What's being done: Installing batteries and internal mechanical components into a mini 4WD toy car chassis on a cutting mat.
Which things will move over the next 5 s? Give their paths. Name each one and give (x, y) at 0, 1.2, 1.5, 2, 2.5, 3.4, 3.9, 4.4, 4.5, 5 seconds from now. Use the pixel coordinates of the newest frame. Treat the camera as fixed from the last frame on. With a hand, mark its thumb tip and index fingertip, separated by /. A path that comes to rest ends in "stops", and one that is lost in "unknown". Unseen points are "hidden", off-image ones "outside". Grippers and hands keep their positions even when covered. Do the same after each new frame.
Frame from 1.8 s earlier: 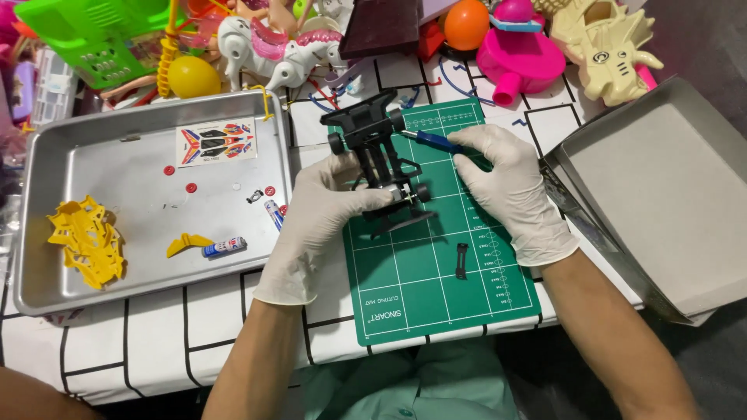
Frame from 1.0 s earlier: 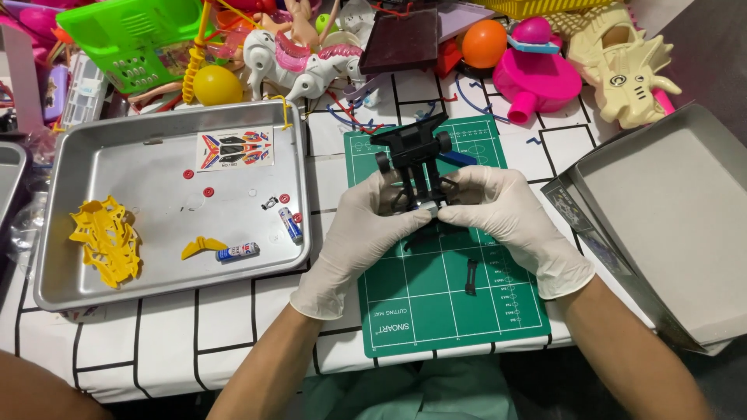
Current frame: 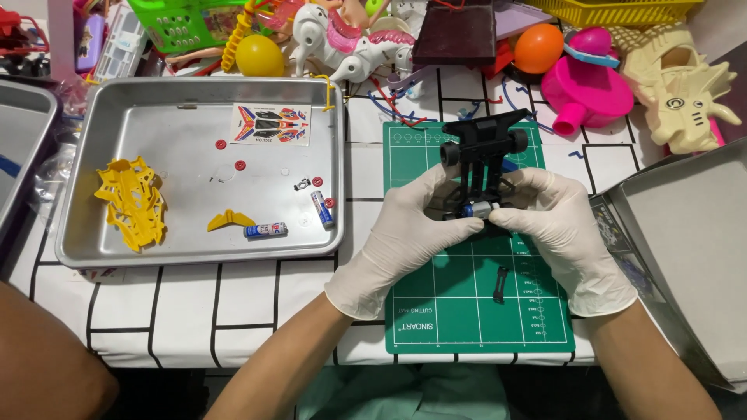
black toy car chassis: (481, 175) (477, 174) (474, 175) (465, 171) (475, 161) (474, 166) (480, 170) (494, 189) (495, 196) (499, 196)
blue and white AA battery: (322, 209) (322, 209) (322, 209) (322, 209) (320, 199) (532, 134) (524, 157) (538, 164) stops
left hand: (494, 225)/(477, 166) (491, 219)/(471, 166) (487, 221)/(470, 167) (471, 207)/(463, 158) (484, 192)/(469, 159) (485, 197)/(483, 142) (485, 201)/(480, 151) (494, 216)/(490, 177) (493, 225)/(495, 185) (495, 229)/(497, 183)
right hand: (482, 218)/(496, 182) (482, 221)/(495, 182) (496, 212)/(501, 174) (522, 185)/(523, 155) (306, 216)/(326, 191) (522, 159)/(539, 105) (518, 182)/(534, 129) (536, 202)/(543, 130) (537, 203)/(539, 134) (537, 204)/(541, 137)

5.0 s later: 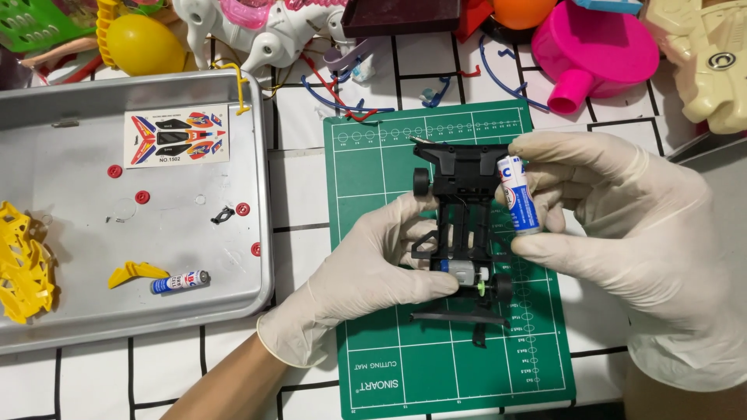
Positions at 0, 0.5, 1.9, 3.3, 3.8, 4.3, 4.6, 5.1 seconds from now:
black toy car chassis: (463, 231) (463, 224) (438, 193) (447, 202) (449, 207) (449, 204) (448, 207) (453, 202)
blue and white AA battery: (518, 195) (529, 193) (430, 206) (441, 207) (441, 215) (443, 215) (440, 213) (444, 203)
left hand: (456, 286)/(464, 205) (459, 289)/(469, 190) (458, 262)/(430, 151) (466, 262)/(441, 155) (469, 267)/(448, 156) (467, 266)/(447, 156) (459, 264)/(447, 158) (459, 238)/(451, 159)
right hand: (514, 248)/(518, 146) (505, 236)/(555, 156) (444, 225)/(445, 233) (442, 227)/(439, 226) (449, 221)/(446, 223) stops

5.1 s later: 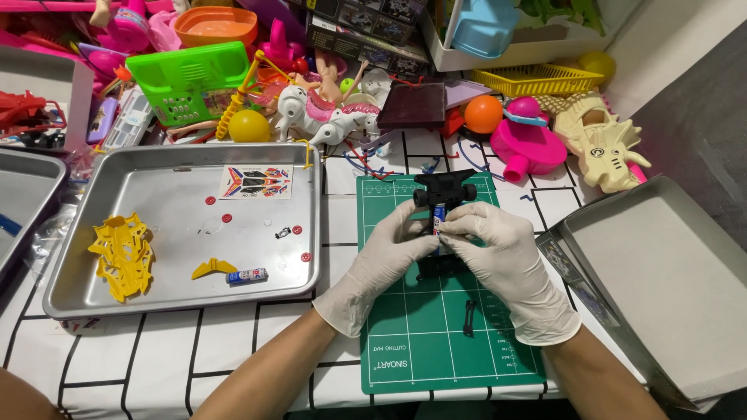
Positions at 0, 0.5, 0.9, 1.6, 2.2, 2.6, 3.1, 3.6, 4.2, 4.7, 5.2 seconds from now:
black toy car chassis: (445, 222) (439, 225) (445, 197) (438, 213) (431, 223) (432, 224) (431, 224) (430, 223) (434, 226) (430, 225) (425, 225)
blue and white AA battery: (439, 220) (433, 220) (432, 215) (431, 207) (424, 216) (425, 218) (425, 217) (421, 215) (428, 219) (425, 219) (421, 217)
blue and white AA battery: (246, 276) (246, 276) (246, 276) (249, 256) (475, 205) (460, 221) (450, 217) (459, 212) (439, 224) (437, 221) (433, 222)
left hand: (449, 243)/(443, 196) (454, 232)/(443, 207) (417, 256)/(411, 238) (443, 215)/(434, 201) (443, 221)/(431, 207) (446, 220)/(435, 206) (443, 222)/(433, 207) (438, 222)/(428, 210) (445, 224)/(435, 212) (441, 225)/(431, 213) (440, 221)/(428, 210)
right hand: (441, 229)/(439, 230) (450, 226)/(448, 219) (370, 257)/(360, 253) (263, 264)/(238, 243) (474, 196)/(482, 176) (461, 212)/(464, 197) (448, 242)/(459, 197) (447, 235)/(463, 201) (437, 242)/(439, 219) (431, 242)/(438, 216) (434, 238)/(439, 227)

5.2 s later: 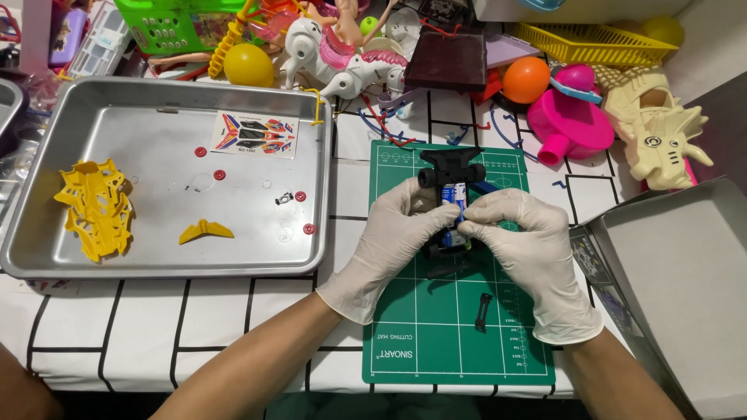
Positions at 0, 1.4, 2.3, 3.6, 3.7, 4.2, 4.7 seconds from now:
black toy car chassis: (452, 208) (455, 209) (436, 190) (455, 208) stops
blue and white AA battery: (448, 198) (450, 198) (428, 182) (450, 204) stops
blue and white AA battery: (460, 204) (463, 202) (443, 179) (469, 206) (474, 205) (478, 209) (472, 204)
left hand: (470, 206)/(456, 190) (477, 207)/(462, 194) (467, 197)/(438, 176) (480, 222)/(461, 196) (478, 219)/(458, 193) (482, 214)/(461, 187) (484, 219)/(466, 193)
right hand: (458, 222)/(466, 211) (466, 219)/(468, 212) (505, 188)/(505, 178) (464, 215)/(468, 197) (467, 209)/(476, 201) (476, 202)/(492, 191) (474, 201)/(481, 190)

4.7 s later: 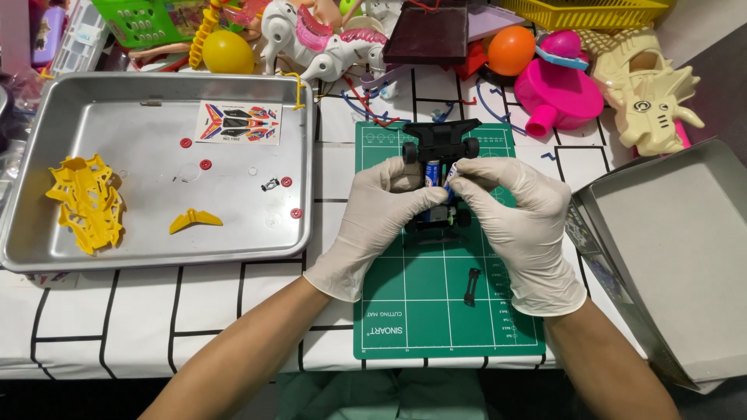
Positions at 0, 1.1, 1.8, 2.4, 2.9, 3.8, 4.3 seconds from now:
blue and white AA battery: (452, 177) (445, 178) (445, 179) (471, 179) (483, 168) (457, 175) (453, 176)
left hand: (464, 192)/(447, 167) (462, 197)/(445, 168) (464, 195)/(446, 167) (458, 183)/(441, 165) (444, 179)/(435, 159) (449, 188)/(441, 163) (457, 195)/(446, 165)
right hand: (454, 174)/(458, 162) (451, 174)/(452, 162) (452, 175)/(457, 162) (470, 170)/(488, 152) (483, 165)/(476, 148) (457, 179)/(464, 177) (458, 180)/(460, 176)

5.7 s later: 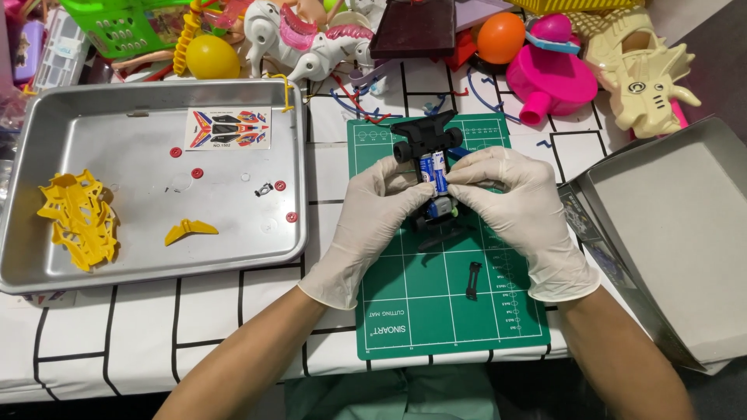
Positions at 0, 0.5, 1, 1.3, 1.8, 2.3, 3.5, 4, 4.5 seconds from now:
black toy car chassis: (433, 178) (433, 181) (455, 207) (459, 208) (449, 201) (412, 165) (289, 122) (394, 168) (416, 202)
blue and white AA battery: (427, 174) (426, 180) (447, 202) (451, 204) (441, 198) (401, 155) (265, 109) (380, 153) (407, 186)
blue and white AA battery: (440, 173) (440, 177) (462, 203) (466, 206) (457, 198) (418, 153) (283, 98) (397, 149) (423, 186)
small black plastic clip: (473, 280) (473, 280) (473, 280) (473, 280) (473, 280) (473, 280) (473, 280) (473, 280) (493, 273)
left hand: (449, 185)/(433, 154) (458, 200)/(439, 165) (468, 228)/(457, 191) (466, 230)/(456, 198) (467, 222)/(453, 187) (431, 169)/(410, 147) (295, 124)/(280, 91) (401, 169)/(394, 144) (435, 207)/(420, 182)
right hand: (451, 190)/(450, 173) (451, 191)/(463, 178) (470, 171)/(443, 134) (467, 177)/(444, 137) (496, 143)/(464, 116) (533, 114)/(530, 87) (488, 152)/(485, 120) (499, 283)/(476, 254) (501, 274)/(493, 264)

